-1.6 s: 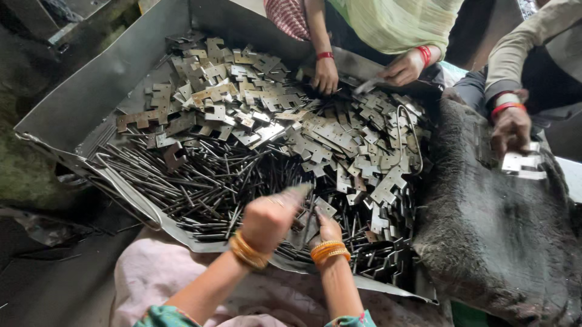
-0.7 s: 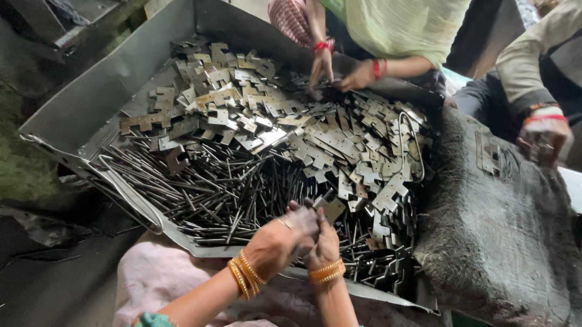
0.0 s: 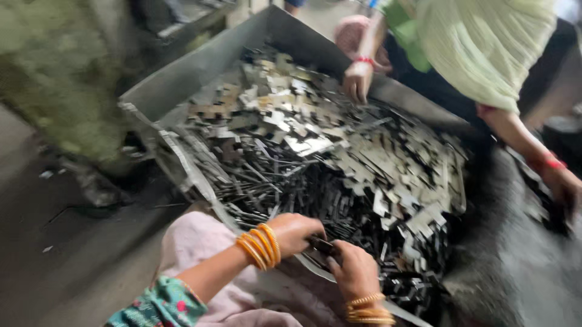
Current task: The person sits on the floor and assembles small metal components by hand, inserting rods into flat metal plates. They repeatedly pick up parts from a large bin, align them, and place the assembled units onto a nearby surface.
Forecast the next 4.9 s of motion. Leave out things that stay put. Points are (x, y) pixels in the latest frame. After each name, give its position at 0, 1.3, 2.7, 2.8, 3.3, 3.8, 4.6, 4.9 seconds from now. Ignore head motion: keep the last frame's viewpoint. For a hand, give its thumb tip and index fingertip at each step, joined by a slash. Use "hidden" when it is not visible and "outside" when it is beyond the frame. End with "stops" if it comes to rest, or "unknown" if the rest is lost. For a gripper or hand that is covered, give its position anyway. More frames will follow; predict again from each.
notched metal hinge plate: (322, 246) (536, 270) hidden hidden hidden hidden hidden hidden
notched metal hinge plate: (322, 245) (536, 270) hidden hidden hidden hidden hidden hidden
notched metal hinge plate: hidden (320, 252) (367, 255) (356, 248) (353, 249) (351, 241) (351, 245) (342, 260)
notched metal hinge plate: hidden hidden hidden (332, 152) (341, 159) (362, 203) (348, 242) (342, 260)
left hand: (310, 245)/(319, 233) (307, 246)/(306, 234) (333, 172)/(337, 167) (327, 169)/(325, 171) (336, 170)/(345, 164) (347, 194)/(349, 190) (341, 254)/(339, 252) (295, 249)/(313, 234)
right hand: (326, 259)/(333, 240) (329, 228)/(317, 225) (365, 242)/(364, 233) (352, 239)/(352, 228) (351, 238)/(347, 229) (369, 234)/(354, 224) (356, 234)/(372, 221) (355, 276)/(354, 258)

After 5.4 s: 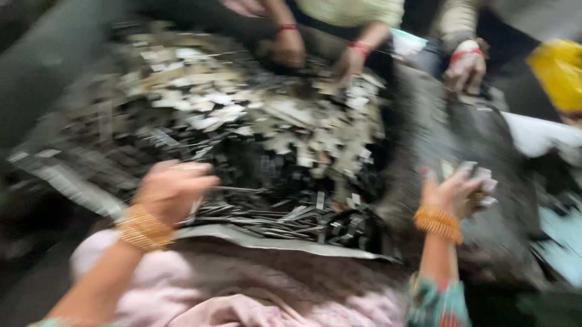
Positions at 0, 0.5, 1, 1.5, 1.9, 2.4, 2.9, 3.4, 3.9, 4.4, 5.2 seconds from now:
bent metal wire hook: (76, 188) (76, 188) (76, 188) (76, 188) (76, 188) (76, 188) (76, 188) (93, 191) (106, 193) (60, 183) (117, 74)
notched metal hinge plate: (468, 186) (459, 193) (459, 193) hidden hidden hidden hidden hidden hidden hidden hidden
notched metal hinge plate: (468, 186) (459, 193) (459, 193) hidden hidden hidden hidden hidden hidden hidden hidden
notched metal hinge plate: hidden hidden (308, 176) (315, 204) (279, 215) (266, 193) (270, 201) (281, 212) hidden hidden hidden
left hand: (202, 188)/(213, 180) (170, 193)/(163, 175) (269, 156)/(273, 149) (254, 160)/(252, 156) (262, 214)/(257, 203) (240, 206)/(236, 194) (253, 210)/(248, 199) (268, 221)/(270, 206) (104, 192)/(110, 185) (83, 199)/(90, 200) (99, 157)/(63, 135)
right hand: (427, 171)/(472, 161) (278, 169)/(284, 178) (304, 187)/(315, 187) (319, 185)/(314, 178) (280, 196)/(270, 195) (265, 185)/(255, 183) (271, 193)/(262, 187) (300, 230)/(295, 215) (366, 145)/(381, 135) (141, 204)/(142, 195) (122, 68)/(132, 63)

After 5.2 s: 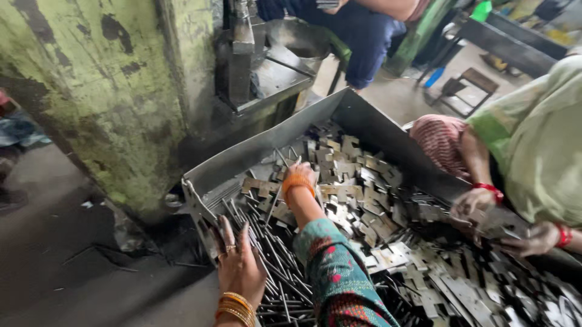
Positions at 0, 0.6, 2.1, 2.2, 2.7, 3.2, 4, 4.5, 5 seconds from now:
bent metal wire hook: (286, 168) (359, 309) hidden (309, 269) outside outside hidden hidden hidden
left hand: (250, 249)/(241, 219) (235, 261)/(212, 234) (239, 239)/(222, 225) (237, 241)/(221, 226) (235, 240)/(220, 225) (187, 264)/(192, 249) outside outside outside
right hand: (293, 165)/(301, 163) outside/(383, 295) (306, 285)/(299, 247) (325, 296)/(313, 263) outside outside/(345, 324) outside outside outside

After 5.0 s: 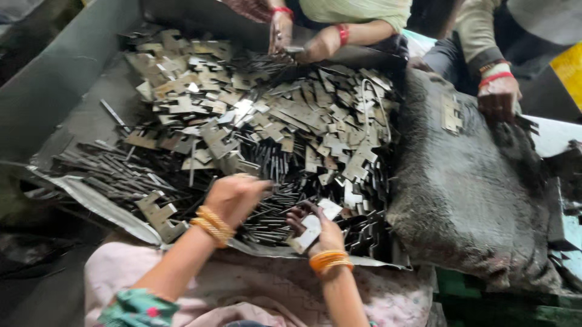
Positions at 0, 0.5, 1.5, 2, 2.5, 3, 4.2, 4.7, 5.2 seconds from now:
notched metal hinge plate: (314, 225) (365, 232) (319, 212) (418, 189) (496, 200) stops
notched metal hinge plate: hidden hidden hidden hidden (275, 164) (281, 198) (347, 225) (319, 205) (297, 218)
left hand: (262, 196)/(263, 194) (373, 177)/(362, 160) (307, 216)/(303, 211) (259, 172)/(260, 166) (255, 161)/(255, 160) (257, 191)/(257, 189) (285, 161)/(281, 160) (304, 232)/(307, 214) (280, 208)/(281, 202)
right hand: (322, 206)/(306, 204) (369, 225)/(355, 221) (324, 200)/(317, 193) (427, 209)/(430, 198) (344, 205)/(342, 191) (320, 184)/(293, 179) (349, 205)/(344, 198) (315, 199)/(308, 190) (306, 229)/(306, 213)

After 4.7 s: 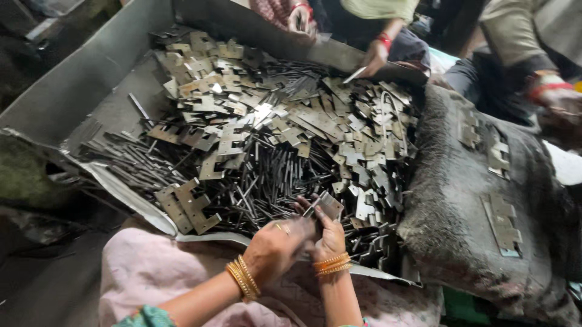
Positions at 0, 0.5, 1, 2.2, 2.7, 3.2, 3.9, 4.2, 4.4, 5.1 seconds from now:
notched metal hinge plate: (323, 213) (300, 224) (478, 215) (483, 212) (483, 212) hidden hidden hidden hidden hidden
notched metal hinge plate: hidden hidden hidden (375, 239) (355, 242) (332, 235) (319, 233) (323, 230) (321, 209) (417, 201)
left hand: (307, 239)/(311, 221) (284, 212)/(285, 206) (249, 143)/(241, 140) (318, 191)/(311, 192) (313, 170)/(307, 170) (279, 168)/(275, 166) (317, 202)/(327, 190) (329, 209)/(329, 188) (299, 214)/(293, 205) (217, 177)/(213, 173)
right hand: (319, 206)/(313, 197) (308, 236)/(309, 219) (472, 222)/(489, 228) (379, 225)/(370, 215) (356, 226)/(356, 217) (338, 221)/(333, 213) (354, 217)/(326, 210) (346, 215)/(319, 210) (315, 206)/(311, 197) (424, 223)/(430, 219)

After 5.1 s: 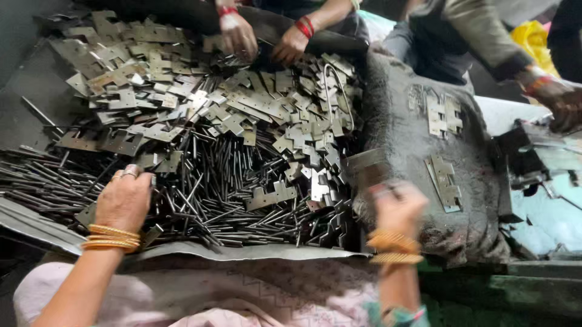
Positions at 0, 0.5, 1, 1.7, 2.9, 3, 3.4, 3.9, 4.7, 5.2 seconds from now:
notched metal hinge plate: (370, 173) (424, 180) (424, 180) (424, 180) (424, 180) (424, 180) hidden hidden hidden hidden
notched metal hinge plate: hidden (247, 216) (232, 203) (303, 221) (456, 171) (495, 174) (471, 172) (471, 172) (471, 172) hidden
notched metal hinge plate: hidden hidden hidden hidden hidden (177, 138) (226, 173) (272, 191) (301, 221) (265, 210)
notched metal hinge plate: hidden hidden hidden hidden hidden hidden hidden hidden (280, 144) (248, 220)
left hand: (157, 179)/(152, 176) (240, 197)/(248, 198) (195, 177)/(200, 179) (272, 177)/(270, 164) (176, 154)/(168, 161) (182, 148)/(172, 151) (195, 192)/(183, 183) (194, 216)/(194, 210) (263, 155)/(261, 151) (236, 216)/(225, 202)
right hand: (378, 192)/(384, 187) (274, 218)/(269, 190) (228, 206)/(228, 205) (304, 201)/(296, 194) (462, 184)/(476, 184) (492, 190)/(500, 191) (363, 193)/(354, 195) (275, 191)/(278, 188) (307, 199)/(298, 194) (260, 199)/(255, 186)

